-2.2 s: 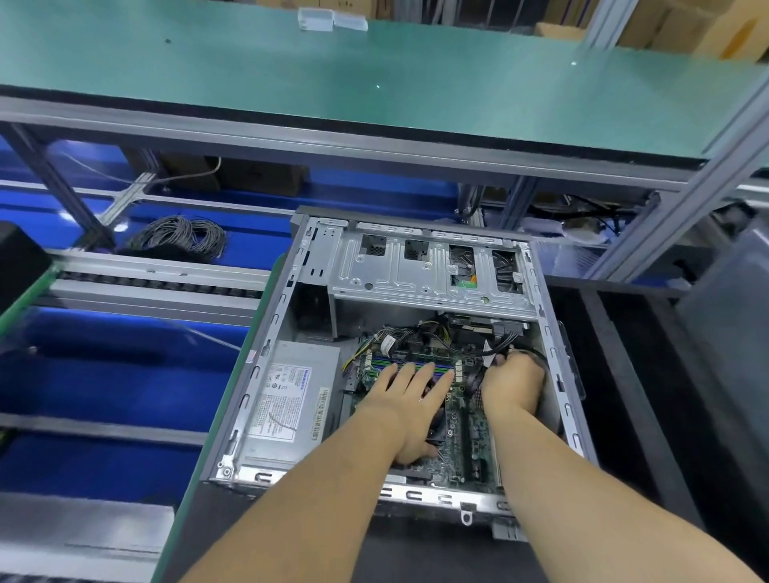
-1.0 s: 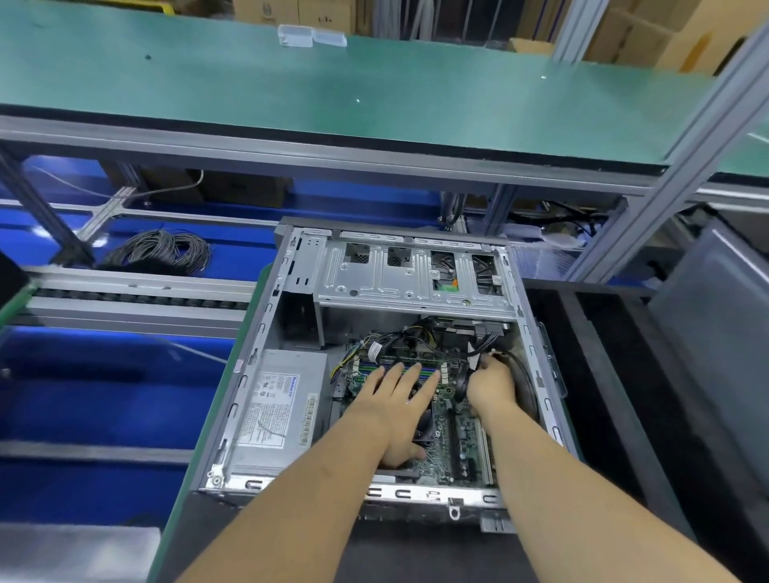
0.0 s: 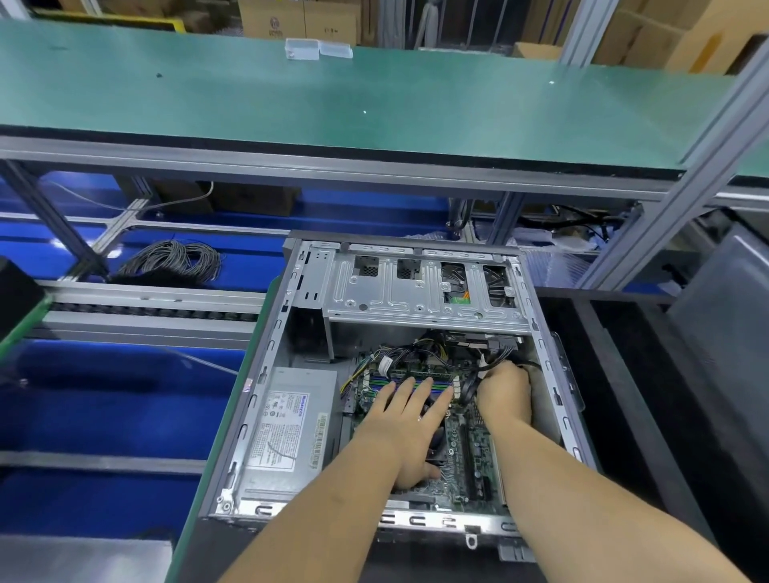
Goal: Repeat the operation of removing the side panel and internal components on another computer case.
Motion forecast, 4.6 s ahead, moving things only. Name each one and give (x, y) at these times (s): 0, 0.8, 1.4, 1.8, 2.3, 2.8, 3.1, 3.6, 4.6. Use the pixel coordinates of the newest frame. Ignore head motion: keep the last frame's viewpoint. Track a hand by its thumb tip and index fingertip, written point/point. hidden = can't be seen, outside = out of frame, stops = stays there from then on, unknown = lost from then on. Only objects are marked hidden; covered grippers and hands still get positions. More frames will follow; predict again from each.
right hand: (499, 389)/(486, 394) (494, 396)/(493, 394) (499, 376)/(494, 378) (503, 384)/(488, 383) (501, 378)/(492, 382) (500, 377)/(494, 382) (501, 385)/(499, 378) (501, 393)/(497, 396) (505, 409)/(491, 401)

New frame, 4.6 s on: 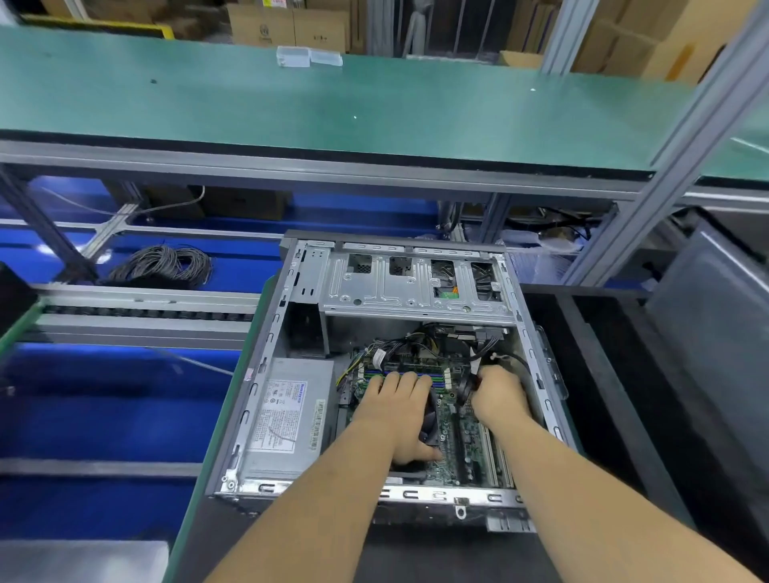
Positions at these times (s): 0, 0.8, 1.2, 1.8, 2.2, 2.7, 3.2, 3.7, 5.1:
bundle of black internal cables: (478, 359) (477, 360) (480, 357) (477, 357) (478, 354) (475, 356) (468, 359) (415, 342) (436, 351)
left hand: (444, 451)/(427, 371) (442, 455)/(430, 372) (441, 453)/(431, 371) (441, 453)/(431, 372) (440, 454)/(430, 372) (441, 453)/(431, 370) (441, 453)/(422, 368) (427, 398)/(421, 384) (438, 456)/(422, 380)
right hand: (492, 398)/(479, 391) (482, 394)/(473, 388) (491, 387)/(481, 375) (485, 372)/(480, 376) (481, 376)/(471, 379) (469, 372)/(465, 371) (473, 346)/(459, 366) (384, 338)/(375, 337) (466, 357)/(467, 360)

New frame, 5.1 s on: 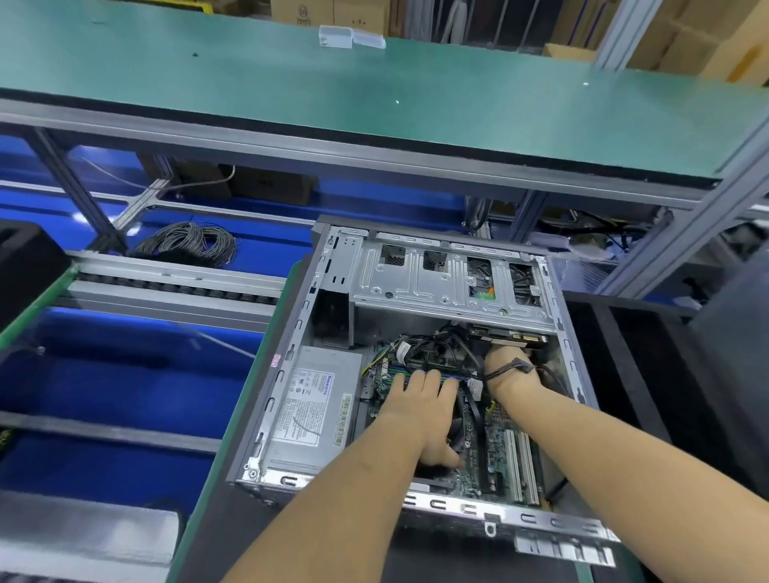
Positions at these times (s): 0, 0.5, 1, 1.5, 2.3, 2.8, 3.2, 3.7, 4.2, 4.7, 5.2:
bundle of black internal cables: (463, 352) (463, 352) (462, 350) (453, 354) (456, 358) (457, 357) (458, 355) (460, 355) (460, 353) (447, 349) (445, 349)
left hand: (462, 463)/(449, 381) (461, 461)/(449, 378) (465, 465)/(448, 375) (449, 460)/(437, 372) (443, 463)/(436, 376) (444, 463)/(436, 376) (444, 464)/(436, 374) (444, 463)/(438, 376) (447, 462)/(440, 373) (456, 447)/(434, 369) (456, 449)/(435, 372)
right hand: (495, 362)/(494, 364) (518, 373)/(508, 383) (486, 390)/(482, 377) (461, 355)/(466, 368) (458, 363)/(459, 366) (454, 364)/(458, 369) (460, 365)/(460, 366) (462, 366)/(464, 372) (456, 348)/(465, 362) (454, 354)/(446, 359) (444, 359)/(452, 358)

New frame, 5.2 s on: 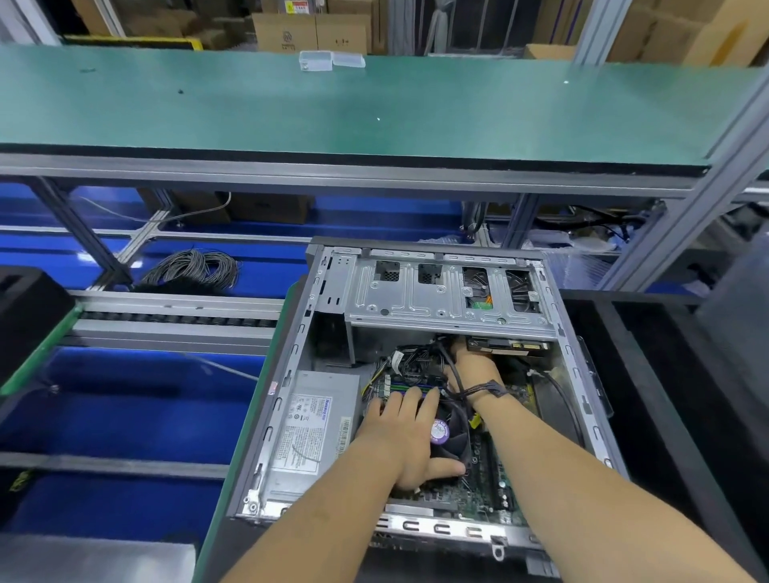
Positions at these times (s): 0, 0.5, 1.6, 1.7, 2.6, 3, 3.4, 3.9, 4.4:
bundle of black internal cables: (446, 359) (447, 360) (446, 360) (445, 361) (390, 354) (392, 346) (398, 346) (388, 344) (384, 349)
left hand: (462, 464)/(435, 385) (462, 465)/(436, 385) (463, 466)/(437, 386) (463, 465)/(436, 385) (462, 467)/(426, 400) (465, 465)/(436, 376) (466, 466)/(441, 380) (464, 467)/(443, 381) (464, 465)/(436, 383)
right hand: (445, 370)/(454, 368) (454, 360)/(459, 349) (443, 365)/(452, 368) (444, 366)/(453, 369) (391, 346)/(391, 347) (417, 341)/(423, 343) (427, 358)/(424, 350) (395, 338)/(403, 338) (393, 364)/(402, 370)

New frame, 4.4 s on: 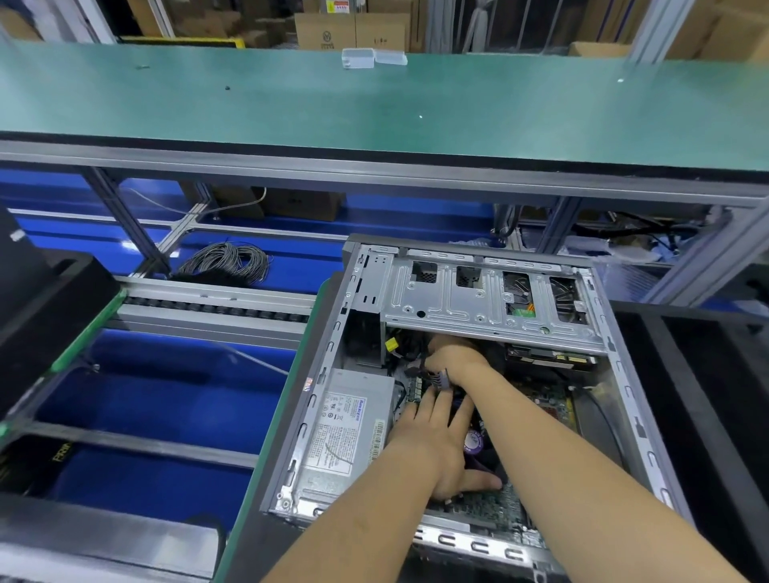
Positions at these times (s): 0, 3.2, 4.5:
bundle of black internal cables: (416, 351) (434, 360) (423, 350)
left hand: (498, 479)/(470, 391) (492, 479)/(467, 391) (491, 474)/(496, 408)
right hand: (424, 367)/(434, 375) (466, 374)/(455, 369) (431, 351)/(440, 348)

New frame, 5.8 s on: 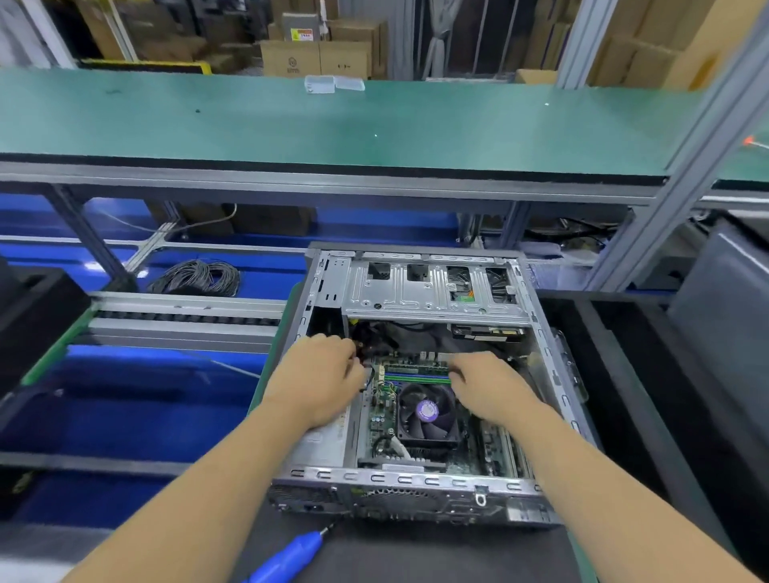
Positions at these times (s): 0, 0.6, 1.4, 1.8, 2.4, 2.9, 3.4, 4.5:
thin fan cable with white tag: (398, 447) (398, 447) (398, 447) (376, 454) (387, 457) (380, 456) (380, 431) hidden
left hand: (358, 357)/(349, 373) (361, 356)/(353, 370) (359, 356)/(348, 372) (359, 359)/(347, 376) (364, 352)/(354, 370) (368, 355)/(361, 371) (374, 356)/(367, 366) (476, 430)/(457, 389)
right hand: (454, 372)/(450, 374) (388, 390)/(381, 394) (387, 447)/(393, 434) (371, 450)/(388, 450) (413, 463)/(421, 473) (383, 472)/(418, 462) (380, 418)/(394, 427) (534, 447)/(534, 456)

